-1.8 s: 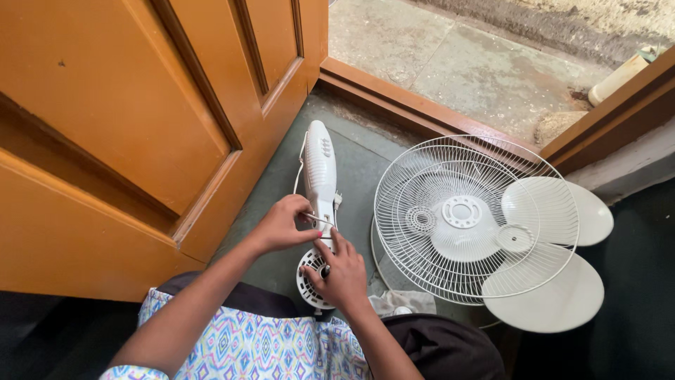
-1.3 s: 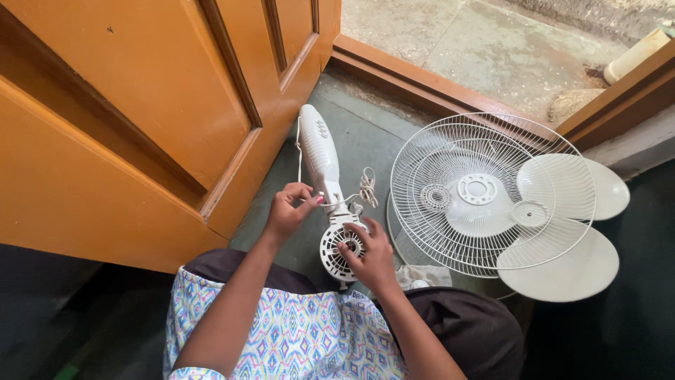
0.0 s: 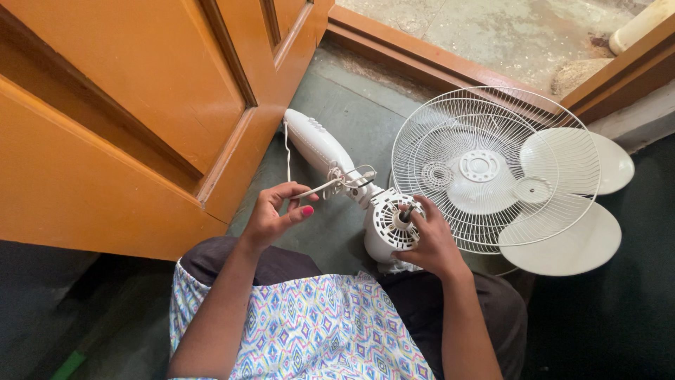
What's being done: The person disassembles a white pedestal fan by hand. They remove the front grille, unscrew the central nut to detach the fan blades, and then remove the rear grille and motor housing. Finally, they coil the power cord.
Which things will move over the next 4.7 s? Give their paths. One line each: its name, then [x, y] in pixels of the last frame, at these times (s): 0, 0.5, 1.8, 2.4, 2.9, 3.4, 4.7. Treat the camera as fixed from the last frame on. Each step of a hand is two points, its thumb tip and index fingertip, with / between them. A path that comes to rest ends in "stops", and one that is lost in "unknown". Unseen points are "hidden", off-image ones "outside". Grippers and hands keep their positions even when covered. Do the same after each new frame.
white power cord: [337, 180] [321, 186] [363, 213] [370, 214] [373, 218] [372, 221] [380, 240]
left hand: [309, 211]/[312, 200] [282, 189]/[281, 201] [299, 173]/[294, 172] [364, 227]/[369, 208] [368, 237]/[370, 207] [366, 235]/[372, 207] [359, 235]/[364, 224]
right hand: [395, 258]/[402, 206] [383, 221]/[415, 194] [397, 219]/[382, 215] [391, 230]/[389, 208] [375, 235]/[379, 233] [371, 231]/[375, 233] [398, 231]/[384, 235]

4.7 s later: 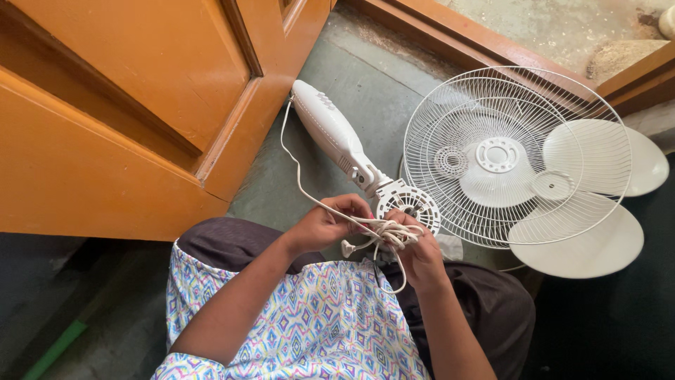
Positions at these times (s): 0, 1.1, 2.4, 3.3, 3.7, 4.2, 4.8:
white power cord: [384, 234] [373, 233] [373, 218] [365, 224] [361, 220] [369, 219] [375, 215]
left hand: [362, 228]/[368, 216] [363, 218]/[371, 205] [368, 228]/[365, 222] [358, 224]/[359, 220] [352, 212]/[353, 211] [355, 219]/[361, 215] [370, 239]/[362, 230]
right hand: [403, 226]/[388, 229] [398, 246]/[380, 236] [380, 246]/[385, 225] [378, 226]/[377, 223] [375, 230]/[376, 231] [361, 247]/[382, 236] [378, 230]/[389, 229]

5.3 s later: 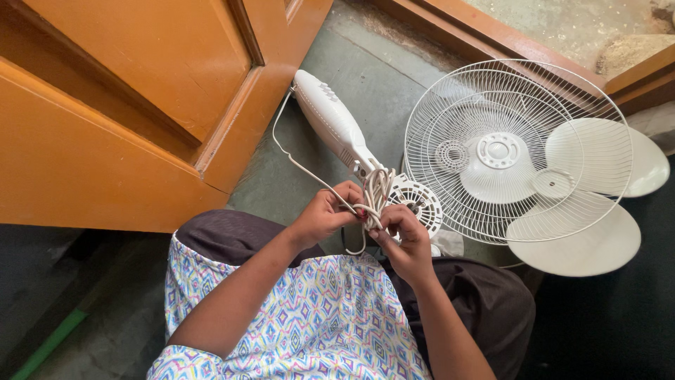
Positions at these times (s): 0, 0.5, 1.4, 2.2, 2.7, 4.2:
white power cord: [373, 205] [380, 206] [379, 205] [379, 208] [367, 222] [361, 201]
left hand: [361, 217]/[362, 212] [373, 244]/[380, 229] [351, 208]/[364, 192] [332, 193]/[318, 174] [361, 217]/[368, 197] [343, 186]/[329, 187]
right hand: [371, 235]/[379, 227] [395, 218]/[402, 214] [398, 216]/[390, 215] [409, 209]/[401, 207] [389, 215]/[378, 213] [396, 218]/[376, 217]

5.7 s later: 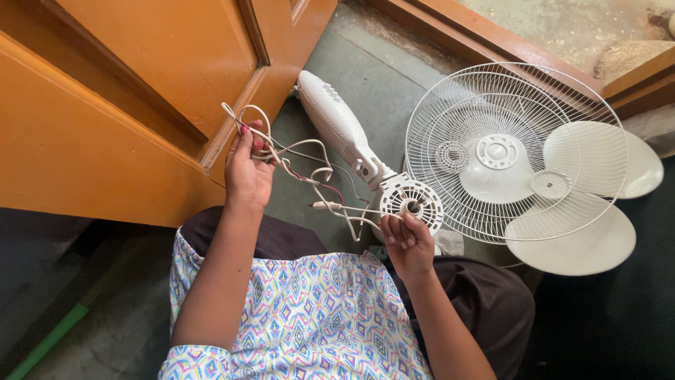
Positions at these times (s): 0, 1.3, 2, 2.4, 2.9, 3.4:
white power cord: [311, 179] [329, 189] [317, 171] [309, 180] [326, 217] [327, 226]
left hand: [244, 129]/[255, 124] [251, 132]/[254, 133] [238, 134]/[274, 113] [226, 133]/[299, 117] [280, 160]/[367, 160] [287, 166]/[376, 182]
right hand: [410, 214]/[415, 240] [634, 256]/[601, 278] [620, 256]/[610, 233] [544, 278]/[552, 214] [352, 258]/[381, 199] [361, 256]/[377, 207]

